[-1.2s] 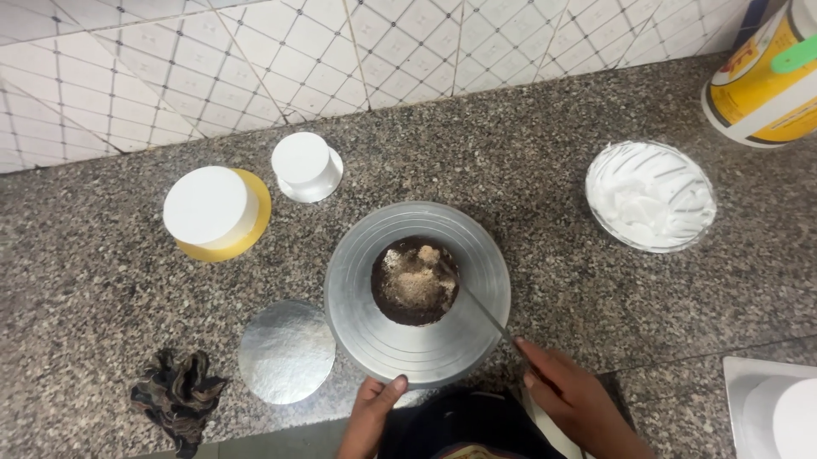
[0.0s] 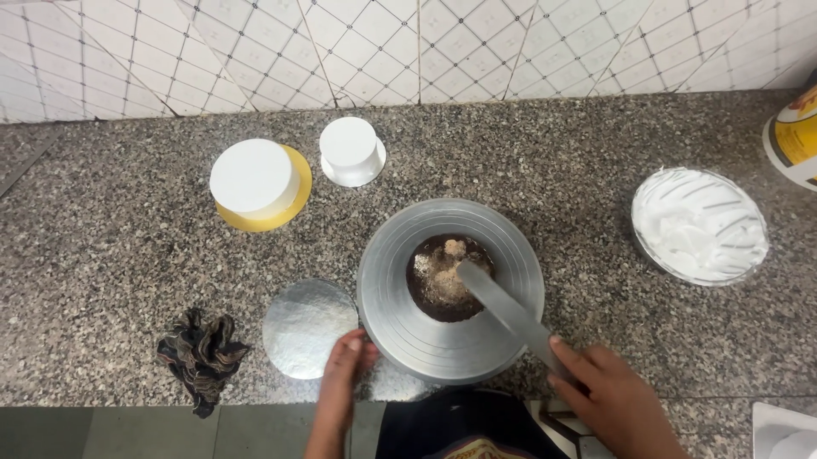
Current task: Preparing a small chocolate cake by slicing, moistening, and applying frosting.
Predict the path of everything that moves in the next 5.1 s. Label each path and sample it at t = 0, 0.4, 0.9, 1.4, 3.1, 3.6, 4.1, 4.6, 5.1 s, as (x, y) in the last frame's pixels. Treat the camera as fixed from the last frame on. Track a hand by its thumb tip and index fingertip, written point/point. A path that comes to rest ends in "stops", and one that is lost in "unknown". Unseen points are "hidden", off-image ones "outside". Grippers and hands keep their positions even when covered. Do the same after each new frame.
long metal icing spatula: (523, 324) (521, 319) (496, 327) (448, 293) (498, 436) (653, 420) outside outside (798, 450)
dark crumpled cloth: (202, 357) (200, 337) (209, 324) (194, 368) hidden hidden hidden (345, 396) (345, 396)
metal turntable with chocolate cake: (449, 291) (449, 291) (449, 291) (449, 291) (449, 291) (564, 269) (590, 300) (597, 306) (517, 302)
left hand: (358, 340)/(370, 334) (223, 330)/(187, 326) (237, 332)/(206, 335) (186, 366)/(190, 331) (284, 310)/(278, 301) (428, 281)/(429, 275) (455, 322)/(447, 314) (460, 329)/(463, 317) (414, 316)/(417, 309)
right hand: (555, 383)/(554, 335) (553, 375)/(551, 326) (541, 385)/(533, 335) (487, 330)/(481, 349) outside outside outside outside outside

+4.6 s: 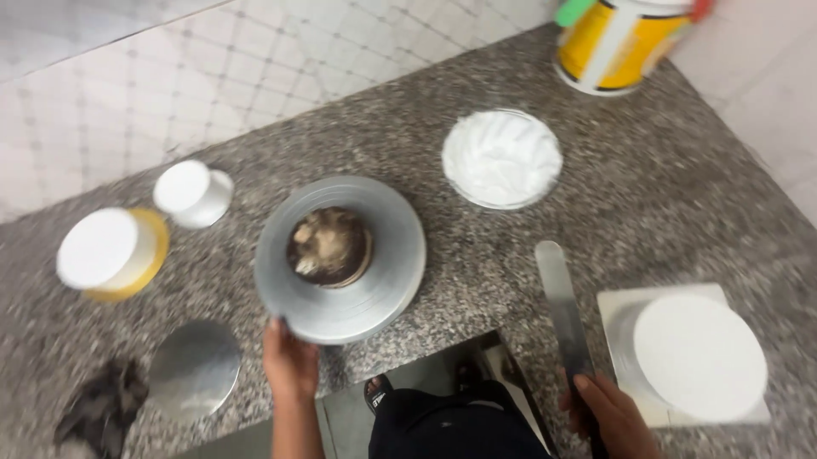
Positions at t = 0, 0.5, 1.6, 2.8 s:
long metal icing spatula: (571, 344) (593, 325) (583, 255) (553, 306)
bowl of white cream: (502, 158) (502, 158) (527, 199) (491, 265)
metal turntable with chocolate cake: (340, 260) (319, 276) (312, 287) (312, 287)
left hand: (277, 317)/(289, 305) (250, 318)/(259, 311) (288, 349)/(268, 339) (461, 305)/(461, 302)
right hand: (579, 374)/(564, 390) (584, 354)/(570, 352) (568, 246)/(566, 249) (561, 307)/(552, 305)

